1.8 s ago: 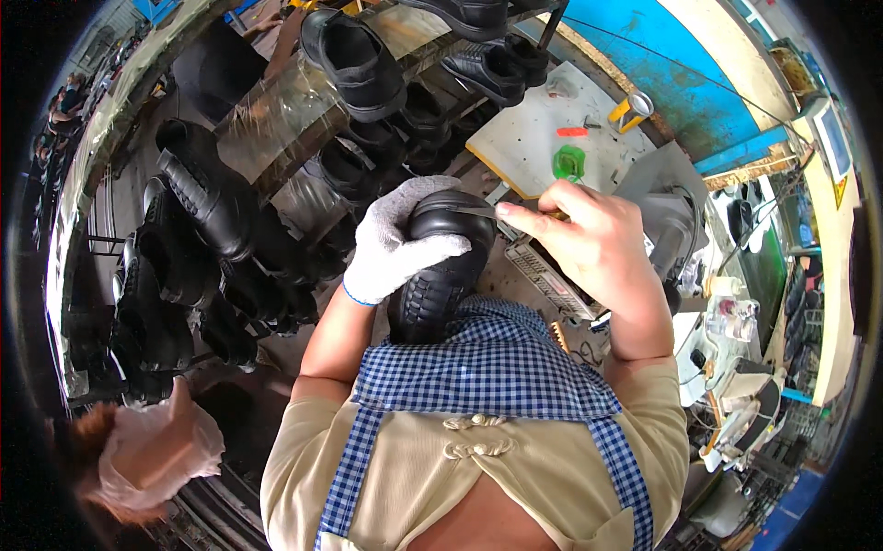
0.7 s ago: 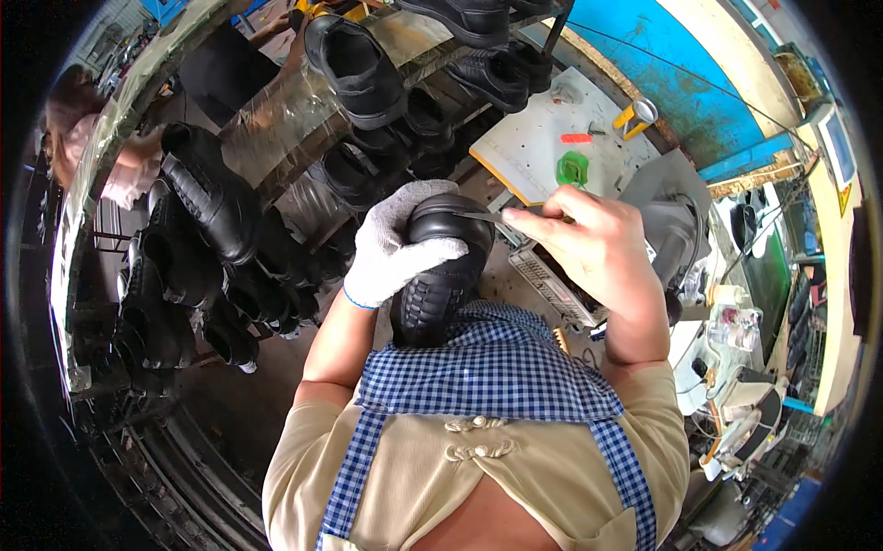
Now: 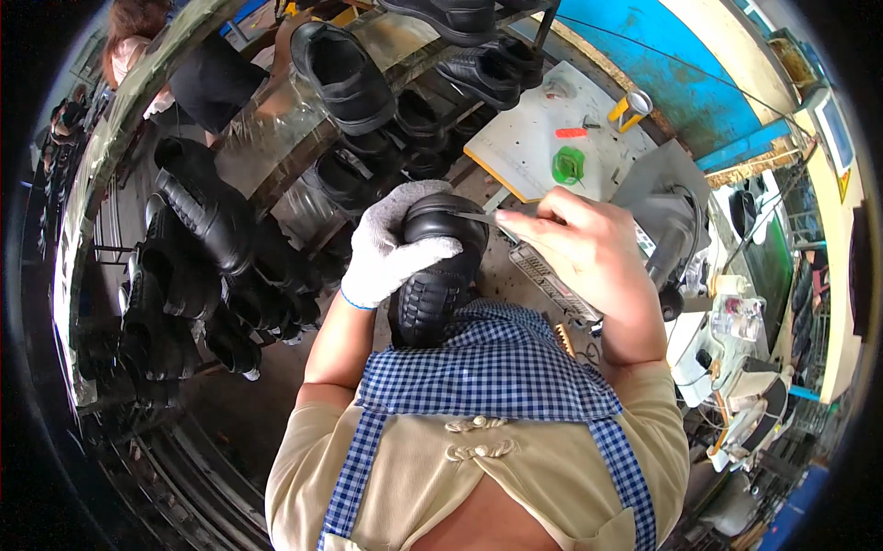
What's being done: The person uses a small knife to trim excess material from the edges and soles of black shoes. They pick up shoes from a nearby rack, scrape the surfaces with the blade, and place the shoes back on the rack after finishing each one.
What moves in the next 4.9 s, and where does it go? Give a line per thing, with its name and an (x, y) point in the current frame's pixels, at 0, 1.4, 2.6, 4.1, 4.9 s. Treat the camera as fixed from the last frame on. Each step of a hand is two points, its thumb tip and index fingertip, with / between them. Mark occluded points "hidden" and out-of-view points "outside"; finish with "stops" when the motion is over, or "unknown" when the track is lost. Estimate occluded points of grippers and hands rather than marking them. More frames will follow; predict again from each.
small knife: (483, 218) hidden (523, 184) hidden hidden
black leather shoe: (436, 273) (426, 231) (455, 235) (442, 222) (431, 254)
left hand: (455, 247)/(440, 190) (362, 183)/(368, 164) (392, 263)/(415, 259) (412, 253)/(447, 249) (412, 232)/(433, 232)
right hand: (534, 234)/(508, 220) (502, 318)/(515, 267) (480, 248)/(507, 183) (452, 242)/(490, 167) (448, 270)/(451, 203)

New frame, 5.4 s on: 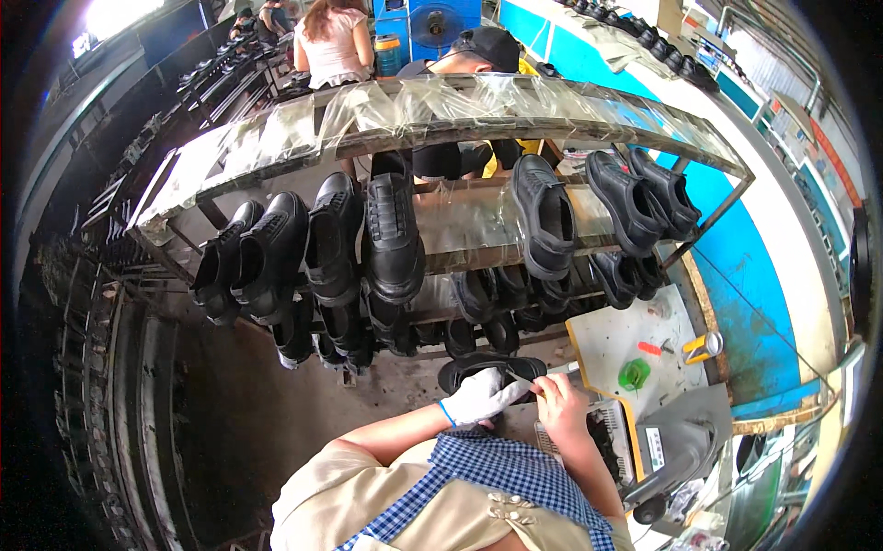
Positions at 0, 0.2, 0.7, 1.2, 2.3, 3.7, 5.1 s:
small knife: (521, 379) (530, 377) (528, 375) (521, 373) hidden (540, 338) (546, 403)
black leather shoe: (490, 372) (488, 381) (488, 381) (484, 384) (542, 359) (512, 351) (549, 375)
left hand: (518, 390)/(512, 392) (511, 402)/(512, 388) (513, 403)/(515, 386) (511, 389)/(511, 382) (511, 345)/(532, 343) (521, 366)/(523, 357) (541, 388)/(547, 386)
right hand: (536, 393)/(538, 384) (533, 387)/(540, 383) (532, 386)/(536, 379) (526, 381)/(529, 375) (548, 381)/(559, 362) (537, 376)/(546, 350) (562, 389)/(566, 380)

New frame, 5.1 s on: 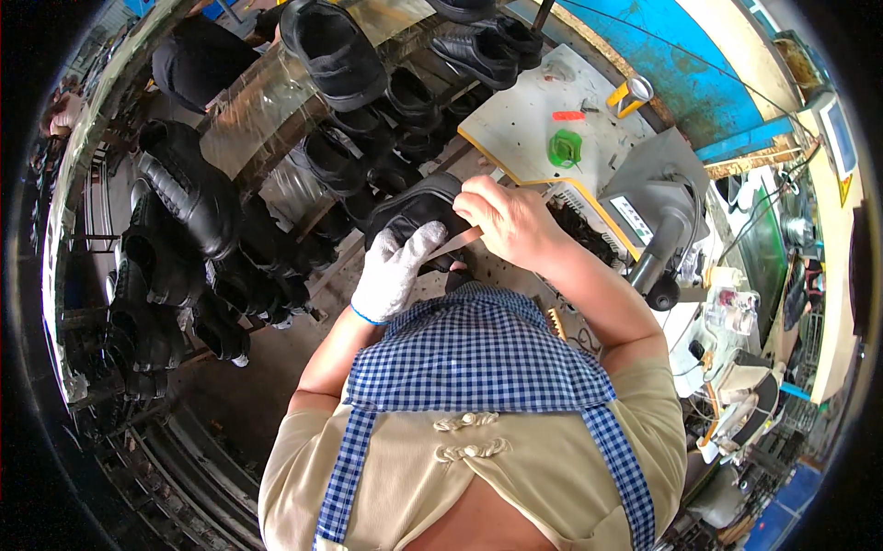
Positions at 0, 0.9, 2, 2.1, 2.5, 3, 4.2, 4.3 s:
small knife: (458, 241) hidden hidden hidden hidden (526, 165) (479, 232) (482, 230)
black leather shoe: (417, 218) (504, 210) (505, 152) (496, 110) (445, 81) (436, 77) stops
black leather shoe: (410, 99) (410, 99) (410, 99) (410, 99) (408, 103) (472, 148) (427, 206) (427, 207)
left hand: (437, 229)/(447, 220) (442, 214)/(430, 171) (422, 143)/(397, 120) (433, 128)/(409, 94) (423, 122)/(418, 114) (447, 123)/(455, 120) (468, 229)/(471, 210) (470, 226)/(475, 207)
right hand: (468, 214)/(464, 202) (536, 260)/(554, 220) (524, 213)/(540, 198) (502, 164)/(528, 151) (449, 113)/(473, 104) (485, 176)/(502, 140) (500, 216)/(508, 206) (503, 217)/(510, 207)

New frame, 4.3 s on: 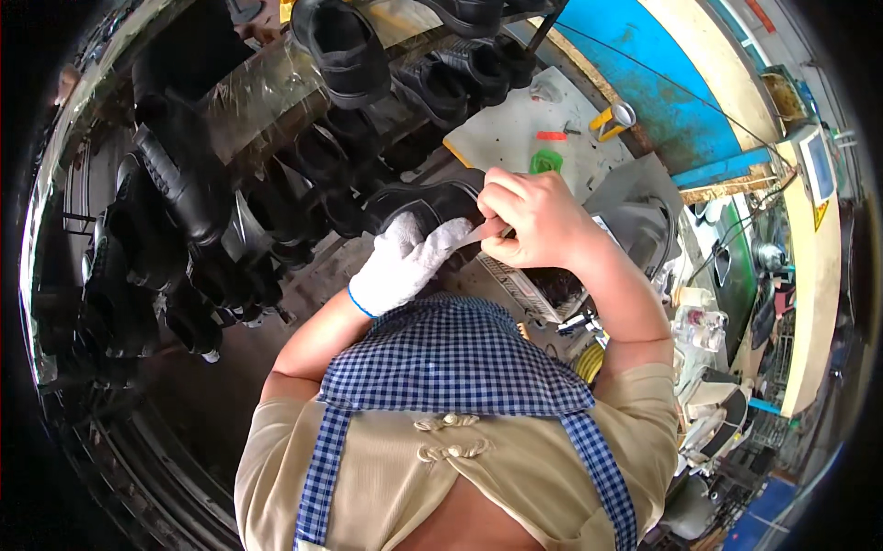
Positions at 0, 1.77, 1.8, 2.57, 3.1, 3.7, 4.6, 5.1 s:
small knife: (472, 236) hidden hidden hidden (473, 241) (492, 218) (541, 218) (556, 219)
black leather shoe: (421, 209) (482, 195) (483, 196) (400, 234) (421, 271) (426, 252) (520, 192) (482, 169)
left hand: (461, 230)/(466, 213) (452, 225)/(437, 168) (430, 186)/(395, 125) (434, 203)/(410, 140) (479, 241)/(461, 185) (468, 241)/(464, 187) (437, 118)/(437, 108) (396, 178)/(384, 157)
right hand: (492, 224)/(500, 215) (546, 254)/(501, 236) (550, 258)/(503, 236) (484, 186)/(476, 167) (503, 223)/(507, 204) (503, 210)/(509, 196) (566, 257)/(560, 250) (511, 233)/(523, 211)

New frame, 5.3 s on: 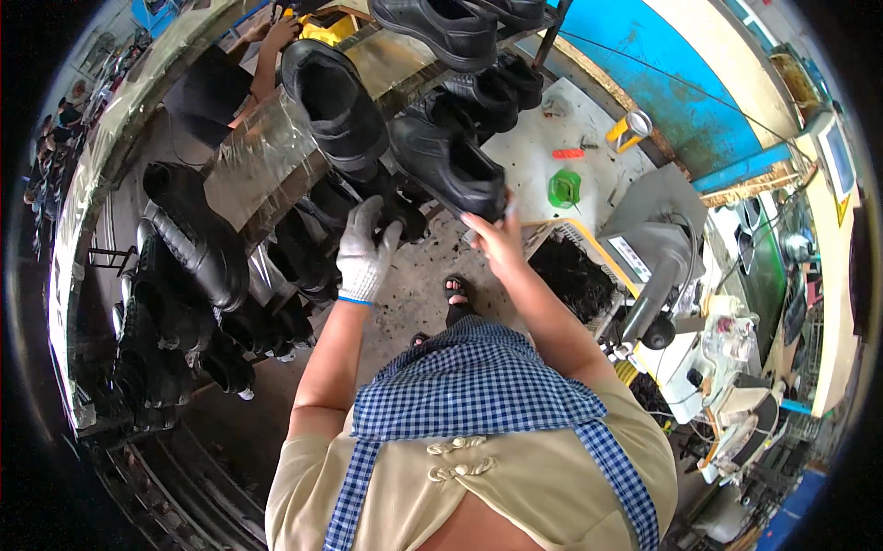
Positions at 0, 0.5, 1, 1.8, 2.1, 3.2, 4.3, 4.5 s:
small knife: (561, 248) (526, 235) (483, 221) (469, 285) (462, 315) (589, 273) (503, 301) (481, 308)
black leather shoe: (448, 165) (409, 154) stops
black leather shoe: (367, 180) (356, 180) (419, 231) (454, 282) (431, 274) (495, 263) (411, 340) (403, 345)
left hand: (395, 225)/(376, 197) (381, 184)/(371, 175) (383, 220)/(395, 209) (443, 282)/(462, 262) (462, 287)/(465, 282) (490, 277)/(490, 261) (437, 306)/(423, 234) (438, 317)/(431, 252)
right hand: (466, 215)/(492, 187) (440, 208)/(445, 187) (452, 252)/(458, 185) (500, 284)/(500, 261) (508, 294)/(508, 286) (553, 291)/(547, 277) (488, 278)/(480, 268) (482, 285)/(466, 275)

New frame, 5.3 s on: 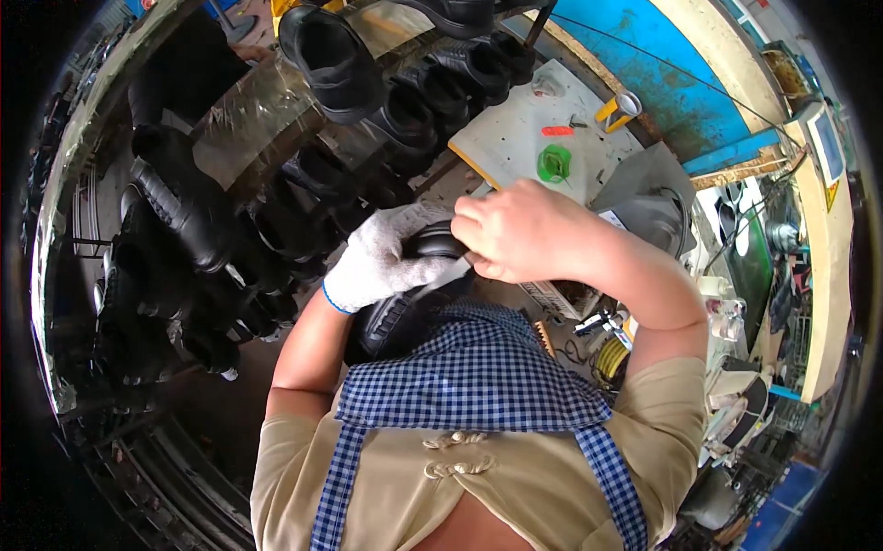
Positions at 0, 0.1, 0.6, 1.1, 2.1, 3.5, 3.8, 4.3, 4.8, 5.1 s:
small knife: (450, 274) (458, 248) (439, 216) (453, 222) hidden (415, 179) (436, 190) (454, 195) (476, 202) hidden
black leather shoe: (411, 292) (410, 288) (407, 271) (411, 277) (430, 215) (360, 154) stops
black leather shoe: (320, 172) (320, 172) (320, 172) (320, 172) (320, 172) (330, 187) (365, 219) (385, 243) (356, 276) (381, 249)
left hand: (458, 271)/(453, 227) (454, 270)/(451, 220) (430, 253)/(414, 191) (435, 254)/(419, 197) (371, 168)/(377, 137) (346, 198)/(334, 193) (328, 199)/(343, 191) (395, 244)/(406, 220) (405, 246)/(402, 256) (341, 233)/(384, 215)
right hand: (480, 246)/(485, 234) (479, 237)/(484, 225) (488, 242)/(452, 217) (501, 248)/(468, 225) (509, 287)/(517, 227) (393, 219)/(395, 193) (393, 232)/(395, 180) (439, 235)/(432, 207) (444, 220)/(445, 216) (436, 202)/(433, 193)

